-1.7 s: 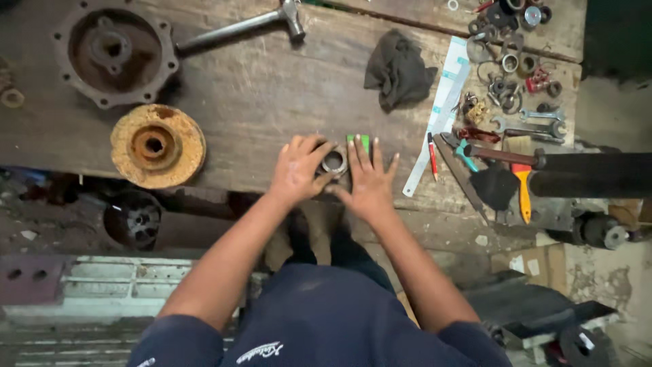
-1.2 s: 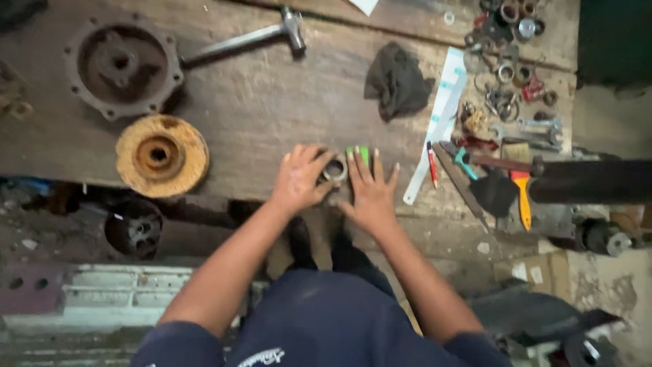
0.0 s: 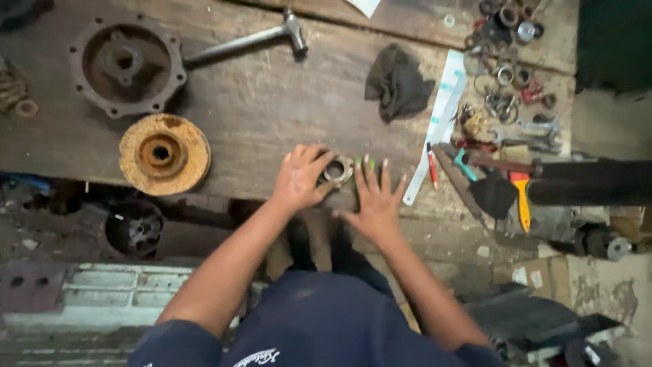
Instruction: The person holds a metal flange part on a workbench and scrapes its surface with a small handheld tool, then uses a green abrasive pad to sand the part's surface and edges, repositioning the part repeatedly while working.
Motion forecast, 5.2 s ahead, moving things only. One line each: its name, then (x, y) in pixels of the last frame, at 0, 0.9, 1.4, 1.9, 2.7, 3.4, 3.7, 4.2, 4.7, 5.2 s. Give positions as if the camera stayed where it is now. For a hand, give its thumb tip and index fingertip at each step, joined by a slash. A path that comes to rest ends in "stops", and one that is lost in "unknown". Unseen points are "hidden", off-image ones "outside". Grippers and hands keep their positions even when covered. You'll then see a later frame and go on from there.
green abrasive pad: (366, 168) (371, 184) (340, 169) (343, 165) (357, 165) (358, 169) (356, 166) (352, 158) stops
right hand: (337, 210)/(358, 161) (377, 194)/(374, 184) (338, 197)/(343, 170) (326, 214)/(343, 166) (356, 189)/(357, 170) (354, 165)/(357, 152) (352, 164)/(354, 150) (355, 168)/(351, 156) (352, 167)/(350, 152) (352, 169)/(354, 157)

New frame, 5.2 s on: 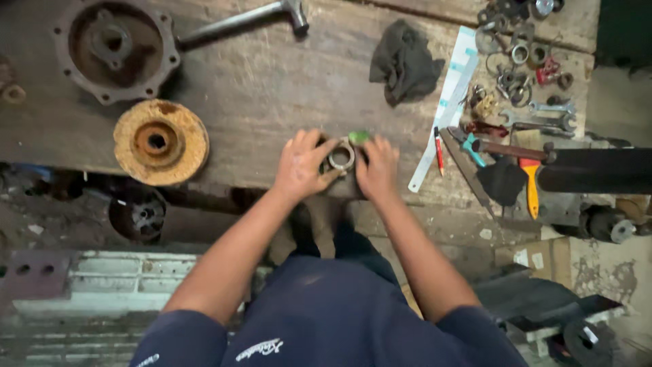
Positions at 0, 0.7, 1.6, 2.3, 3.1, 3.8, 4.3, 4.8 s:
green abrasive pad: (359, 140) (360, 138) (360, 152) (357, 143) (356, 166) (355, 167) (357, 152) (355, 147)
right hand: (356, 154)/(358, 141) (356, 154)/(359, 142) (358, 156)/(359, 146) (356, 156)/(361, 146) (357, 166)/(363, 156) (355, 163)/(360, 157) (354, 154)/(359, 148) (354, 151)/(360, 147)

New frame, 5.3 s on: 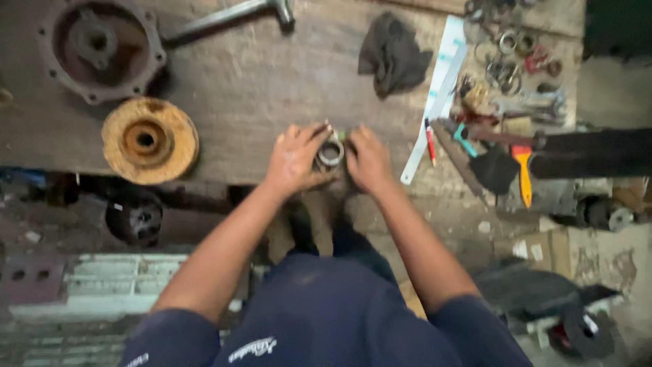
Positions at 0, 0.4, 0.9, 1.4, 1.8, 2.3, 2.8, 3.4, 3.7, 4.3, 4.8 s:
green abrasive pad: (345, 140) (348, 154) (352, 145) (352, 149) (346, 132) (347, 129) (351, 139) (346, 129) (344, 129) (354, 154) (349, 148)
right hand: (348, 150)/(350, 142) (352, 157)/(353, 148) (346, 143)/(350, 126) (346, 144)/(350, 124) (346, 141)/(348, 121) (348, 141)/(354, 112) (347, 142)/(348, 118) (348, 141)/(351, 110) (344, 139)/(344, 112) (351, 151)/(357, 136) (348, 148)/(352, 129)

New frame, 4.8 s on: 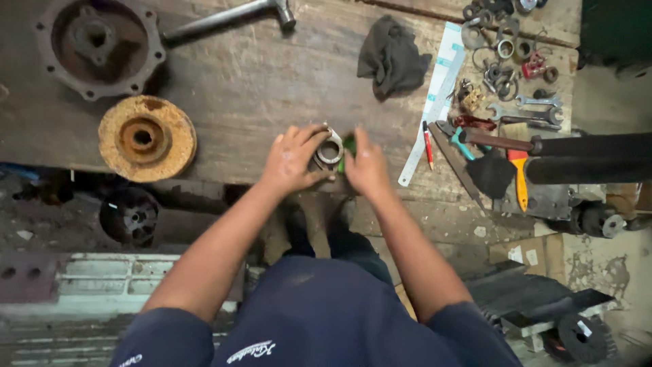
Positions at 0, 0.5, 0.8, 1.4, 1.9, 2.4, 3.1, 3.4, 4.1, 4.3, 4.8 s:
green abrasive pad: (347, 150) (352, 145) (346, 161) (349, 139) (345, 153) (373, 159) (350, 149) (350, 150) (347, 137) (347, 146) (348, 152)
right hand: (346, 150)/(350, 132) (348, 148)/(353, 132) (348, 151)/(360, 124) (344, 146)/(348, 118) (340, 145)/(341, 121) (371, 158)/(375, 140) (348, 152)/(356, 133) (349, 152)/(355, 133) (346, 148)/(351, 123) (347, 147)/(349, 120) (348, 147)/(351, 117)

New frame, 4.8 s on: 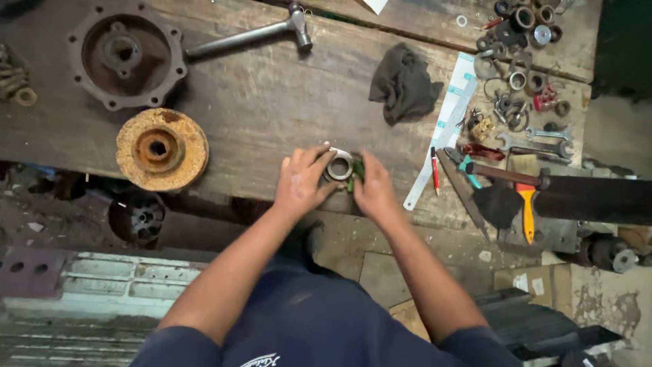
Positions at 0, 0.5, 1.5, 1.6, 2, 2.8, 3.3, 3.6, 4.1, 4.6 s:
green abrasive pad: (356, 173) (356, 176) (357, 154) (357, 174) (358, 152) (357, 169) (355, 182) (356, 171) (388, 174) (356, 183)
right hand: (356, 168)/(361, 140) (356, 167)/(359, 138) (356, 166)/(355, 136) (356, 169)/(358, 136) (357, 166)/(361, 135) (357, 169)/(357, 140) (356, 177)/(359, 147) (356, 178)/(356, 150) (383, 167)/(396, 151) (357, 179)/(366, 159)

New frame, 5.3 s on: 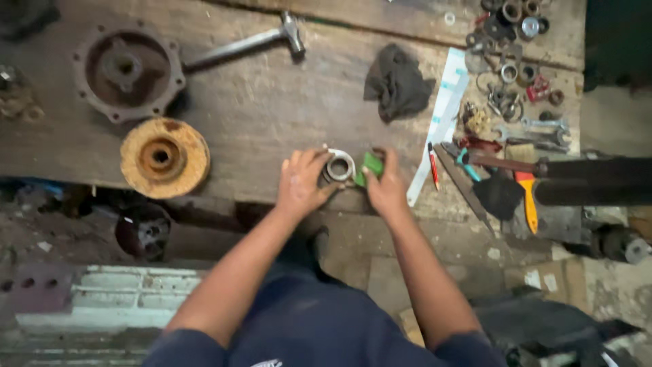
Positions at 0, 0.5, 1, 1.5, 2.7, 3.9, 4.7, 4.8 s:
green abrasive pad: (370, 168) (361, 174) (356, 181) (359, 173) (362, 174) (354, 149) (354, 159) (355, 161)
right hand: (369, 170)/(380, 150) (359, 175)/(366, 161) (357, 176)/(364, 162) (357, 176)/(369, 154) (362, 172)/(367, 158) (354, 156)/(355, 129) (353, 162)/(357, 142) (354, 164)/(357, 144)

